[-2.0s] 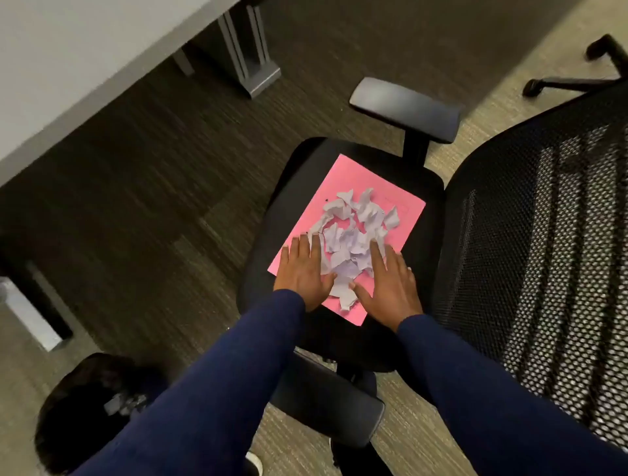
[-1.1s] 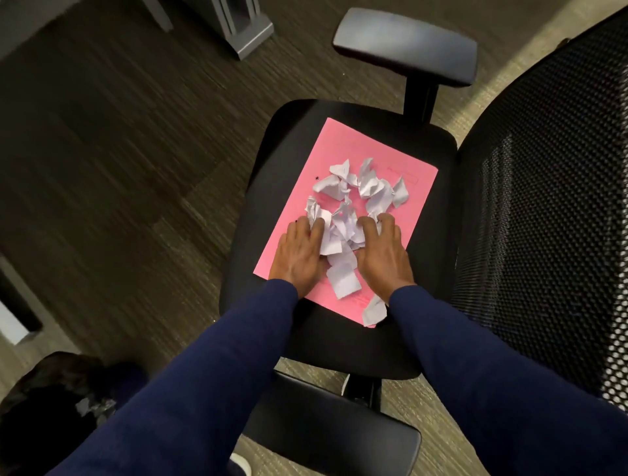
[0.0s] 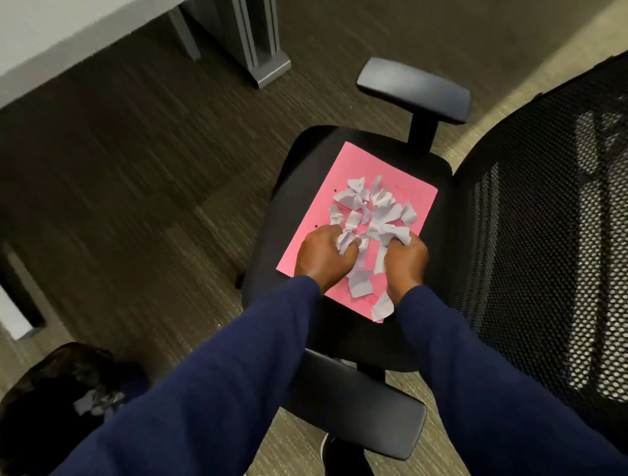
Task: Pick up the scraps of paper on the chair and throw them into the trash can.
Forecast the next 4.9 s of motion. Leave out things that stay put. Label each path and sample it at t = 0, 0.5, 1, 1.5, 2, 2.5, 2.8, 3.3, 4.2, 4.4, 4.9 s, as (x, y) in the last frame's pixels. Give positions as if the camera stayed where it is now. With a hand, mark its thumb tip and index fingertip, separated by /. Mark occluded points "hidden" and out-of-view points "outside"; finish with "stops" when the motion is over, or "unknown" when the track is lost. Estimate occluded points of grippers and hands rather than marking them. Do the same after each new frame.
handful of white paper scraps: (344, 241) (246, 253) (52, 349) outside (24, 442) hidden hidden hidden hidden hidden hidden
handful of white paper scraps: (391, 238) (315, 248) (95, 327) (21, 413) (23, 424) hidden hidden hidden hidden hidden hidden
handful of white paper scraps: hidden hidden (271, 282) (271, 282) (271, 282) (271, 282) (271, 282) hidden hidden hidden (324, 271)
left hand: (355, 238)/(342, 248) (251, 252)/(254, 256) (56, 338)/(40, 338) outside/(2, 442) outside/(9, 440) (8, 394)/(30, 392) (57, 336)/(79, 337) (232, 245)/(238, 252) (323, 277)/(319, 257) (320, 275)/(314, 265) (326, 271)/(322, 256)
right hand: (393, 240)/(385, 229) (315, 250)/(311, 238) (107, 331)/(91, 324) (32, 414)/(17, 417) (23, 414)/(41, 412) (39, 374)/(42, 377) (68, 337)/(81, 338) (264, 250)/(261, 255) (387, 300)/(391, 277) (391, 293)/(390, 283) (360, 280)/(371, 256)

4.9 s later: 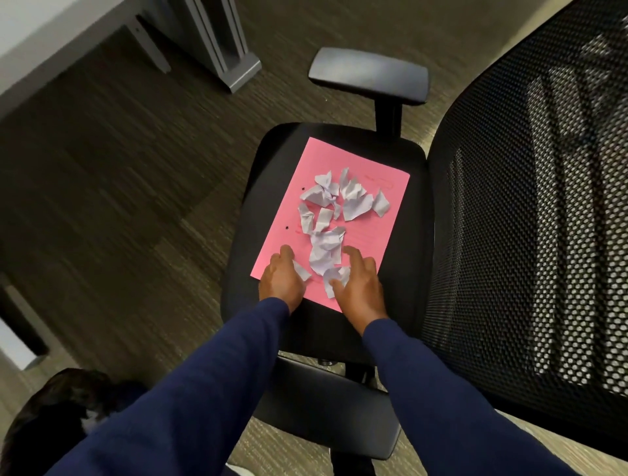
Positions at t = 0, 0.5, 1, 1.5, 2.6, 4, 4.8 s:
handful of white paper scraps: (300, 272) (301, 268) (326, 250) (315, 266) (318, 262) outside hidden
handful of white paper scraps: (337, 280) (336, 284) (365, 242) (338, 242) (357, 269) (27, 443) hidden
left hand: (299, 272)/(295, 257) (302, 268)/(298, 264) (342, 246)/(316, 231) (318, 263)/(314, 257) (324, 258)/(318, 259) outside outside
right hand: (334, 277)/(343, 252) (336, 282)/(343, 278) (361, 235)/(365, 235) (328, 243)/(344, 230) (356, 262)/(356, 256) outside/(5, 442) outside/(12, 444)

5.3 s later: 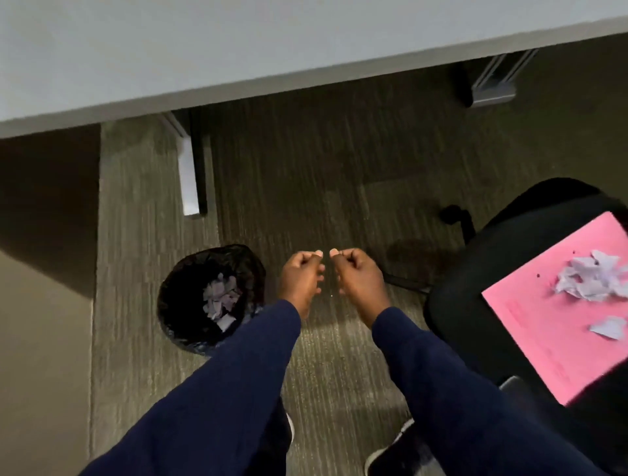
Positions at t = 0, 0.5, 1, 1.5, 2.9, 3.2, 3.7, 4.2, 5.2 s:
handful of white paper scraps: (571, 282) (571, 282) (571, 282) (588, 279) (470, 254) (354, 237) (202, 276) (182, 308) hidden
handful of white paper scraps: (610, 327) (610, 327) (610, 327) (603, 320) (487, 276) (384, 253) (238, 277) (215, 296) hidden
left hand: (318, 255)/(321, 260) (538, 271)/(539, 277) (609, 304)/(594, 258) (595, 294)/(592, 266) (463, 264)/(468, 261) (358, 244)/(350, 245) (201, 278)/(194, 282) (178, 288)/(177, 296) (319, 239)/(320, 251)
right hand: (332, 249)/(331, 261) (571, 280)/(564, 292) (619, 325)/outside (598, 323)/outside (504, 278)/(506, 273) (397, 252)/(397, 248) (238, 272)/(239, 270) (215, 292)/(219, 288) (348, 250)/(346, 254)

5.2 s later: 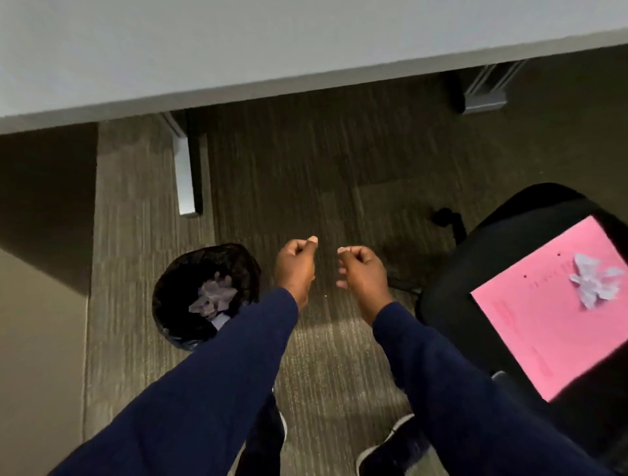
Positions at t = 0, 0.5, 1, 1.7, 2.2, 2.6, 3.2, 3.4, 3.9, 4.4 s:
handful of white paper scraps: (586, 279) (586, 279) (586, 279) (585, 298) (595, 294) (549, 280) (349, 248) (285, 261) (192, 287) (178, 295)
handful of white paper scraps: (607, 288) (607, 288) (607, 288) (598, 301) (593, 311) (563, 299) (378, 254) (315, 257) (214, 279) (199, 283)
left hand: (313, 239)/(314, 251) (523, 260)/(515, 270) (597, 303)/(604, 267) (573, 297)/(582, 294) (577, 297)/(585, 296) (525, 285)/(534, 280) (335, 261)/(341, 256) (276, 276)/(280, 269) (189, 297)/(189, 296) (182, 300)/(174, 301)
right hand: (342, 250)/(339, 253) (561, 280)/(553, 284) (617, 319)/outside (608, 310)/(598, 290) (597, 314)/(590, 300) (559, 297)/(553, 284) (370, 251)/(368, 245) (309, 258)/(305, 254) (208, 280)/(205, 275) (189, 290)/(196, 278)

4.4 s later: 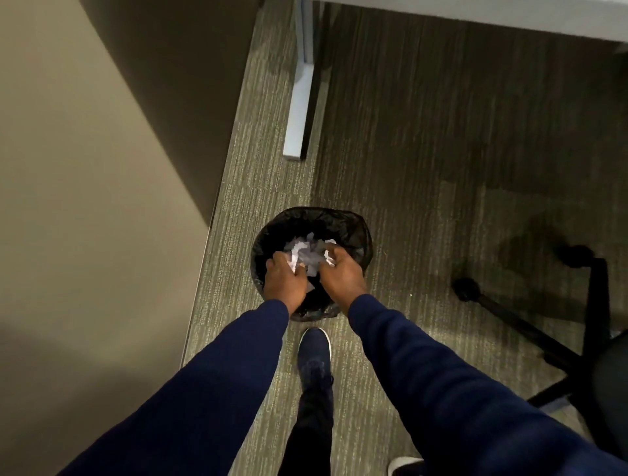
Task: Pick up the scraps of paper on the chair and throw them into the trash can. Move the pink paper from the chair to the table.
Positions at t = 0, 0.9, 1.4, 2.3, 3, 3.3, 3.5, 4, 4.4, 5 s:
left hand: (301, 264)/(290, 261) (385, 269)/(369, 259) outside outside outside outside outside unknown
right hand: (322, 260)/(325, 247) (418, 274)/(424, 255) outside outside outside outside outside unknown

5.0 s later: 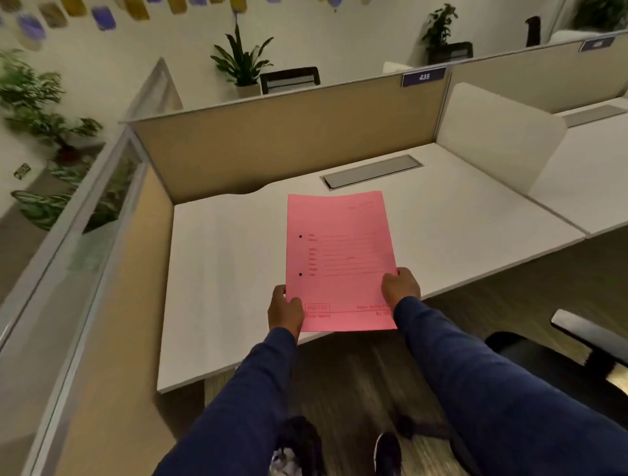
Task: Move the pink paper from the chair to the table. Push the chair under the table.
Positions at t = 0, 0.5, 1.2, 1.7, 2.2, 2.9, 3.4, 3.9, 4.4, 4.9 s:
pink paper folder: (341, 261) (330, 230) (309, 202) (301, 198) stops
left hand: (294, 296)/(293, 289) (294, 267)/(295, 260) (283, 230)/(284, 227) (278, 220)/(279, 219) (278, 218)/(278, 217) (289, 220)/(280, 219) (323, 239)/(311, 236) (344, 262)/(329, 258) (356, 315)/(339, 306) (422, 388)/(398, 367)
right hand: (391, 276)/(387, 275) (373, 235)/(369, 235) (339, 202)/(339, 206) (326, 196)/(327, 199) (317, 195)/(327, 191) (329, 203)/(340, 200) (356, 220)/(366, 215) (375, 247)/(386, 239) (393, 288)/(407, 274) (464, 357)/(475, 330)

